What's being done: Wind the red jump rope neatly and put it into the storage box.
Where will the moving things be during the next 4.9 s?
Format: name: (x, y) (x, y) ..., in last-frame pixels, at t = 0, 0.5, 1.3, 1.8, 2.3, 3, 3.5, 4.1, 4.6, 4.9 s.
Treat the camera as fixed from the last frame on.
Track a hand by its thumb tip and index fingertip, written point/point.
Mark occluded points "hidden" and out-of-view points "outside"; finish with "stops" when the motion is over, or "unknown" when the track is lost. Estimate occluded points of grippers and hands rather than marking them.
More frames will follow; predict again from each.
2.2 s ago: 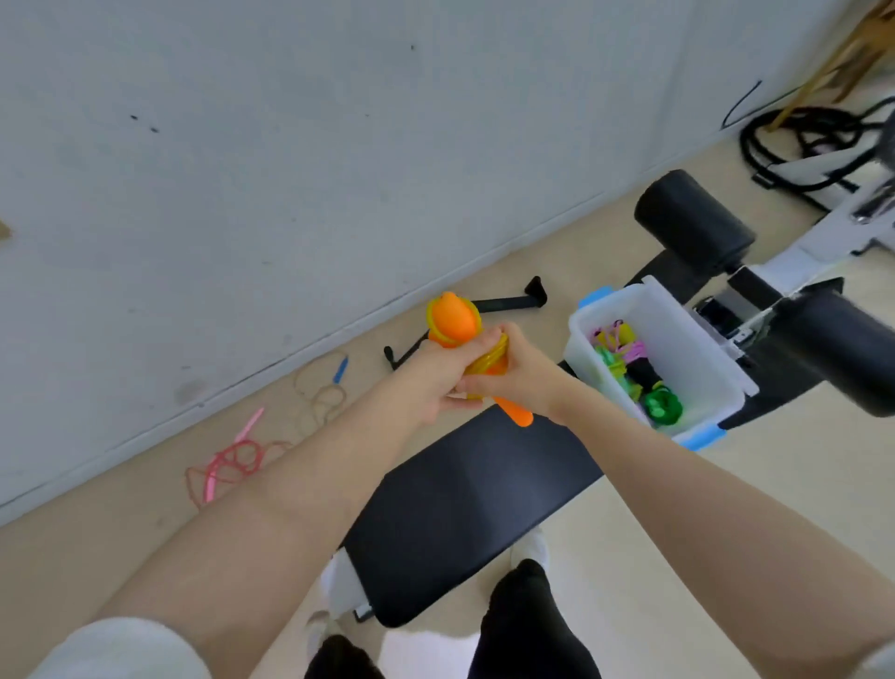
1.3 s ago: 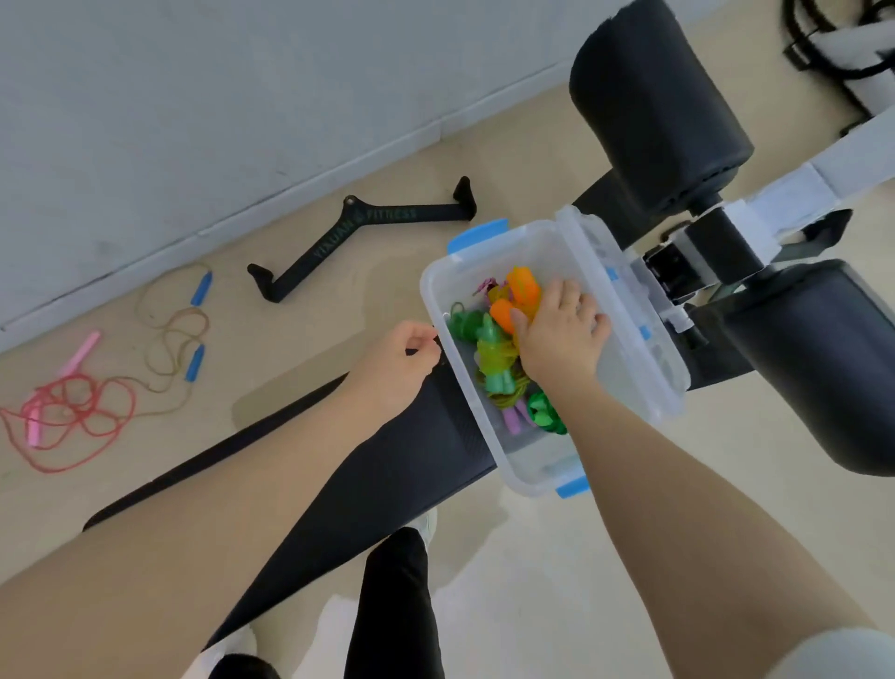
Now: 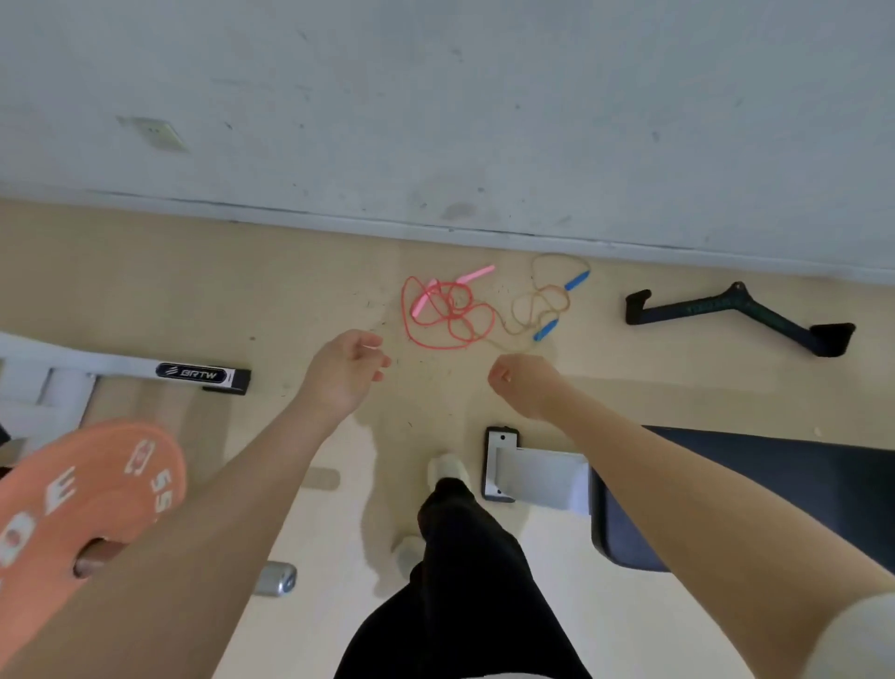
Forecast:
red jump rope with pink handles: (447, 307) (447, 307) (444, 309) (437, 281) (382, 91) (362, 7) (426, 249) (230, 410) outside outside
left hand: (376, 355)/(384, 343) (387, 273)/(386, 266) (431, 282)/(429, 288) (419, 255)/(415, 250) (338, 72)/(330, 63) outside (503, 234)/(508, 192) (266, 274)/(264, 284) outside outside
right hand: (498, 373)/(499, 386) (469, 285)/(468, 286) (467, 286)/(455, 275) (453, 272)/(453, 267) (421, 102)/(422, 92) outside (491, 109)/(492, 164) (305, 368)/(319, 391) outside/(140, 639) outside

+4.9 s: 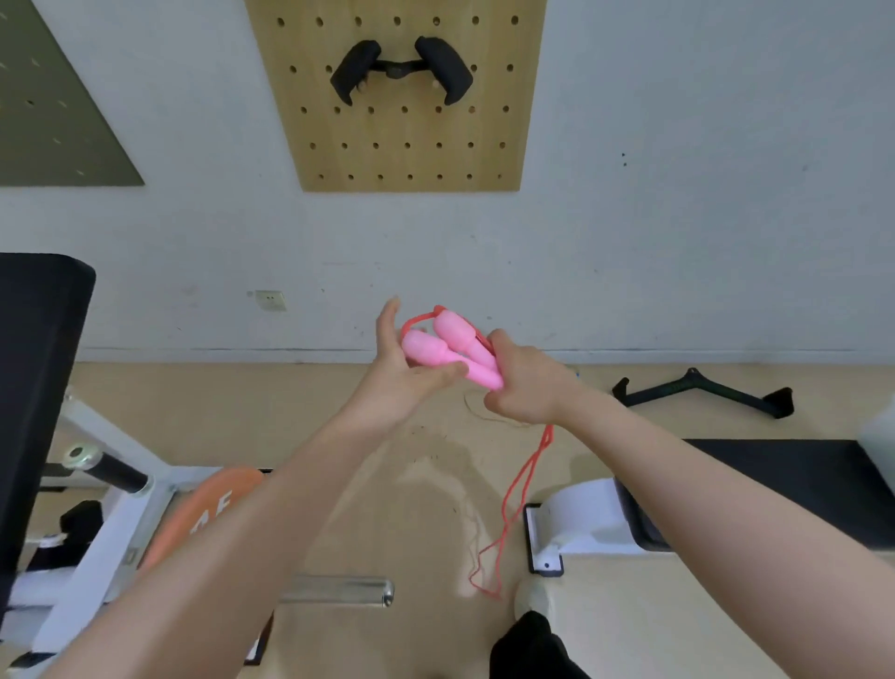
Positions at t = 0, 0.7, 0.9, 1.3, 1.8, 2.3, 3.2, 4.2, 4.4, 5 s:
red jump rope with pink handles: (454, 351) (482, 382) (483, 400) (483, 418) (476, 392) (460, 412) (508, 429) (460, 425) (472, 502) (446, 387)
left hand: (469, 360)/(424, 301) (421, 386)/(481, 351) (452, 405)/(478, 335) (443, 413)/(453, 383) (456, 438)/(461, 420) (440, 447)/(436, 437) (503, 474)/(503, 456) (461, 461)/(462, 450) (444, 544)/(440, 523) (410, 397)/(413, 389)
right hand: (492, 390)/(495, 365) (504, 422)/(499, 384) (518, 409)/(501, 387) (468, 443)/(492, 412) (463, 431)/(483, 457) (528, 436)/(491, 388) (536, 373)/(532, 386) (482, 444)/(502, 472) (626, 470)/(644, 462) (457, 408)/(460, 431)

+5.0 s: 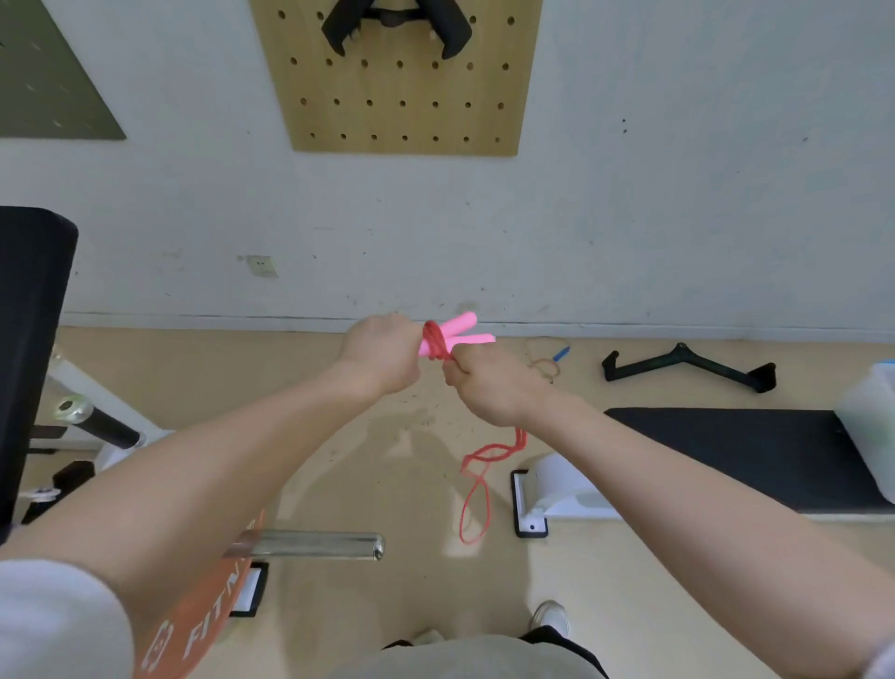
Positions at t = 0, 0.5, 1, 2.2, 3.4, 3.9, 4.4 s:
red jump rope with pink handles: (439, 340) (483, 365) (484, 337) (592, 314) (520, 320) (522, 270) (502, 341)
left hand: (403, 350)/(406, 344) (463, 399)/(457, 388) (464, 333)/(455, 341) (549, 328)/(563, 331) (489, 353)/(490, 345) (535, 318)/(548, 287) (472, 316)/(482, 286)
right hand: (449, 359)/(452, 382) (474, 407)/(511, 415) (501, 326)/(534, 344) (613, 303)/(637, 314) (550, 303)/(587, 307) (540, 320)/(581, 353) (496, 290)/(507, 297)

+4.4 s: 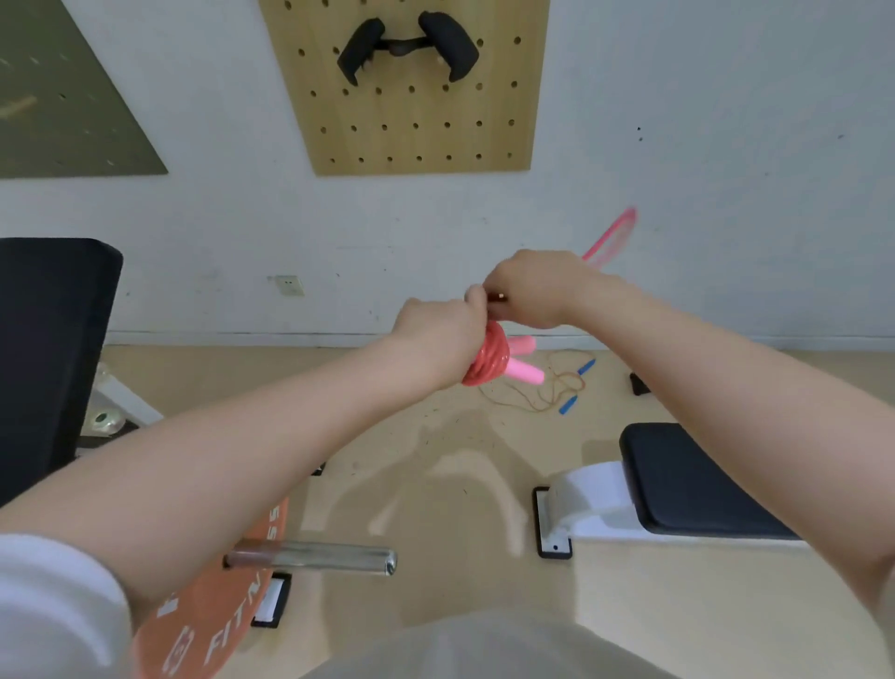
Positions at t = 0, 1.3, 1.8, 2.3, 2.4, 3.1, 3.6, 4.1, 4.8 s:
red jump rope with pink handles: (491, 354) (454, 346) (477, 318) (462, 380) (475, 403) (481, 380) (479, 360) (498, 388) (484, 370)
left hand: (460, 330)/(471, 301) (487, 316)/(434, 329) (486, 350)/(497, 298) (434, 384)/(451, 361) (444, 391)/(445, 389) (477, 420)/(494, 330) (493, 399)/(489, 290) (500, 423)/(523, 365) (493, 360)/(495, 340)
right hand: (484, 303)/(497, 311) (443, 363)/(464, 331) (475, 319)/(475, 343) (480, 380)/(488, 379) (468, 385)/(488, 382) (495, 315)/(502, 332) (503, 302)/(493, 309) (516, 328)/(507, 335) (527, 360)/(520, 362)

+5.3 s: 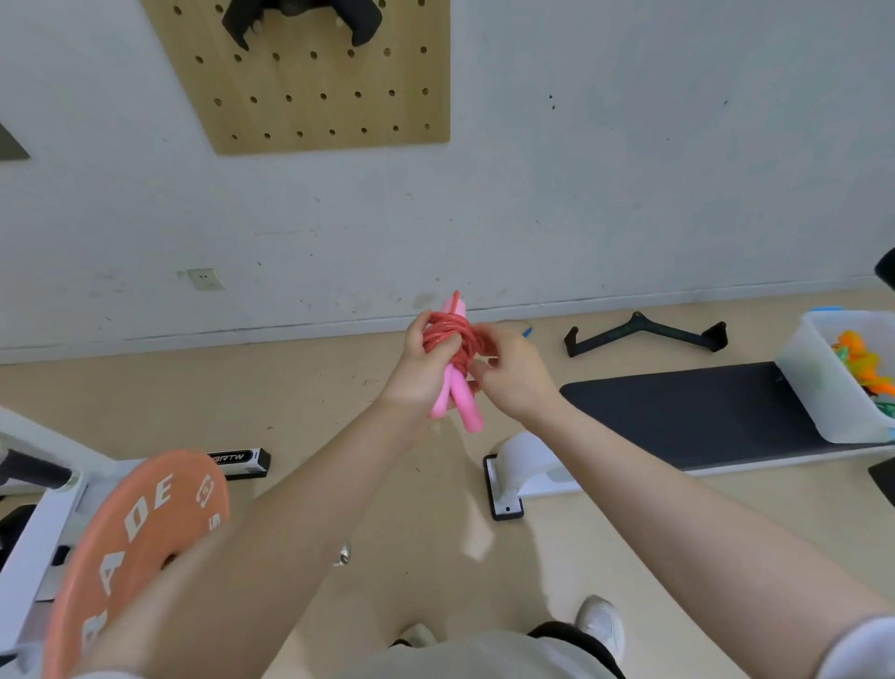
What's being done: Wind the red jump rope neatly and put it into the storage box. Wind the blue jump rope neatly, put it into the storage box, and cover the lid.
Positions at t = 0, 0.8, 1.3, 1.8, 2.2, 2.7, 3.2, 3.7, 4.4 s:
red jump rope with pink handles: (453, 346) (738, 310) (759, 275) (820, 260) outside (884, 318) (843, 332) (833, 335) (890, 308)
left hand: (457, 334)/(442, 307) (679, 301)/(669, 296) (712, 270)/(689, 286) (784, 277)/(778, 273) (888, 298)/(868, 274) (839, 333)/(812, 329) (822, 349)/(823, 347) (826, 346)/(818, 344) (749, 328)/(733, 329)
right hand: (472, 359)/(459, 344) (693, 310)/(679, 308) (689, 291)/(688, 306) (789, 266)/(766, 271) (876, 278)/(846, 287) (862, 321)/(863, 321) (822, 330)/(826, 332) (812, 340)/(817, 333) (778, 323)/(765, 333)

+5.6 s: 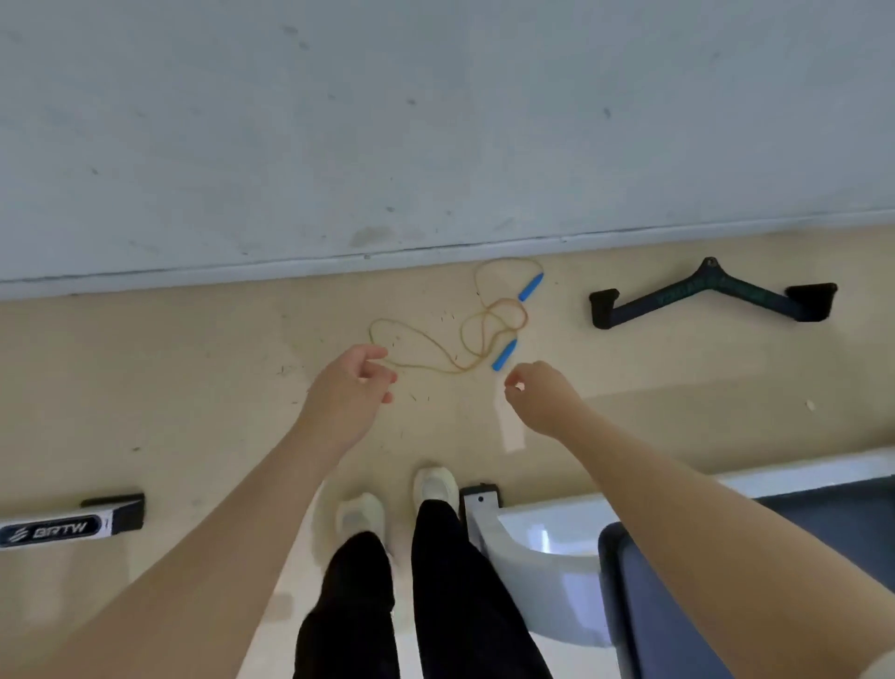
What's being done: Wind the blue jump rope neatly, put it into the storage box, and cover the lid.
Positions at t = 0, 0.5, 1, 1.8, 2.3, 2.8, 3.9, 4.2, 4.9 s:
blue-handled jump rope with tan cord: (485, 326) (485, 326) (493, 321) (451, 248) (196, 429) hidden hidden hidden hidden
left hand: (381, 361)/(389, 344) (452, 344)/(454, 336) (500, 370)/(497, 354) (439, 222)/(435, 257) (160, 294)/(236, 409) unknown
right hand: (514, 383)/(513, 384) (509, 340)/(513, 327) (530, 307)/(520, 289) (504, 235)/(485, 206) (208, 501)/(245, 437) unknown

